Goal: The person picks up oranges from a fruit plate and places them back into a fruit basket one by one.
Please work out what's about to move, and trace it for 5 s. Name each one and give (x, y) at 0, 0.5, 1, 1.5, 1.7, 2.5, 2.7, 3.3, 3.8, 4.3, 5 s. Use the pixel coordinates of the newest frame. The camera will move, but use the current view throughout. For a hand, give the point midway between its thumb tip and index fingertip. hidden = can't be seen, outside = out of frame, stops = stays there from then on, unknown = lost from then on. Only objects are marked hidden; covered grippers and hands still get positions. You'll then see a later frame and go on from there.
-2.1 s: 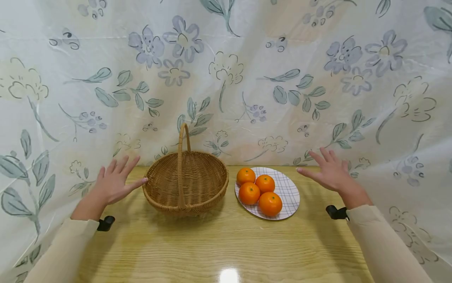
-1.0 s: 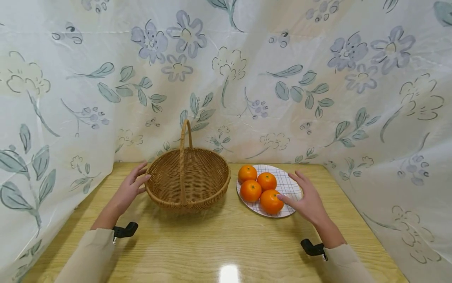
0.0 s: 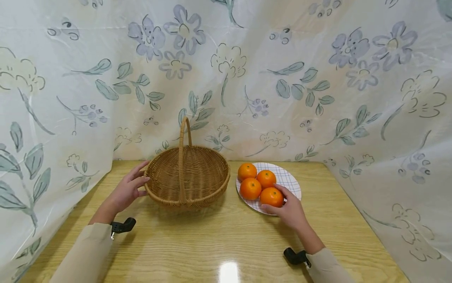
orange: (271, 199) (273, 200) (274, 200) (272, 196) (269, 193) (241, 176) (233, 171) (216, 162) (202, 155) (189, 150) (180, 158)
right hand: (270, 195) (273, 196) (274, 197) (272, 193) (269, 189) (240, 172) (233, 167) (216, 158) (202, 151) (186, 147) (179, 156)

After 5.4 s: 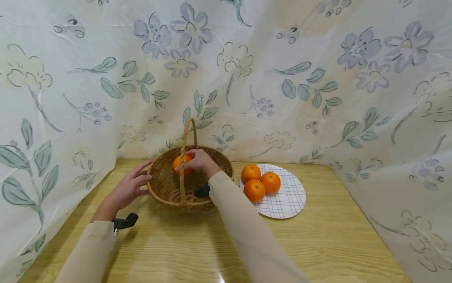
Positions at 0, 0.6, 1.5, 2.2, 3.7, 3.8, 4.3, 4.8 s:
orange: (183, 165) (178, 173) (186, 188) stops
right hand: (181, 161) (180, 164) (224, 150) (270, 173) (270, 180) (270, 180) (273, 179) (275, 178)

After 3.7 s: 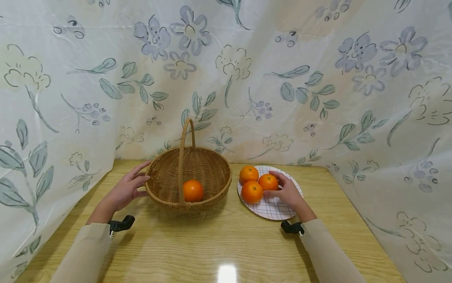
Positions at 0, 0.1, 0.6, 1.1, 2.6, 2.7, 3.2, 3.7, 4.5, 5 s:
orange: (268, 185) (268, 185) (271, 184) (273, 183) (245, 174) (242, 174) (228, 167) (214, 161) (195, 149) (195, 156)
right hand: (268, 181) (268, 181) (271, 180) (272, 180) (246, 170) (243, 169) (229, 163) (214, 156) (194, 147) (191, 150)

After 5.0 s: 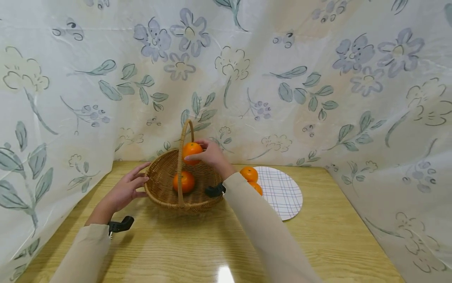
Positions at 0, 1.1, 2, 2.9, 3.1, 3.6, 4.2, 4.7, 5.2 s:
orange: (192, 153) (196, 186) stops
right hand: (190, 150) (194, 159) (233, 153) (257, 180) (257, 186) (255, 189) (254, 189) (253, 193) (253, 193)

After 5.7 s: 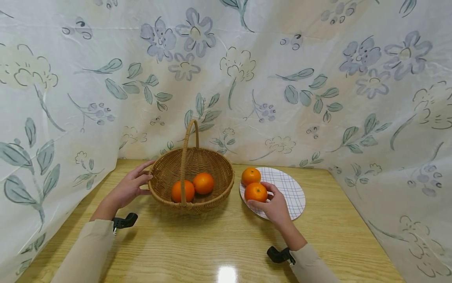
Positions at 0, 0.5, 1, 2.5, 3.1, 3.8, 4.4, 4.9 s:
orange: (256, 194) (252, 196) (248, 193) (216, 162) (200, 155) (194, 158) (195, 164) (189, 174)
right hand: (256, 192) (252, 193) (249, 191) (213, 157) (198, 152) (191, 158) (194, 161) (195, 161)

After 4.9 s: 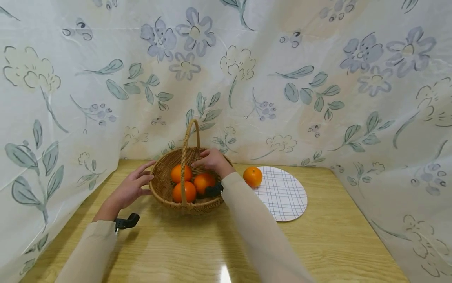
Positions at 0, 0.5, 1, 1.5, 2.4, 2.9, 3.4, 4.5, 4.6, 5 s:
right hand: (196, 161) (203, 152) (229, 149) (251, 157) (256, 171) (254, 173) (253, 174) (256, 169) (255, 169) (252, 167)

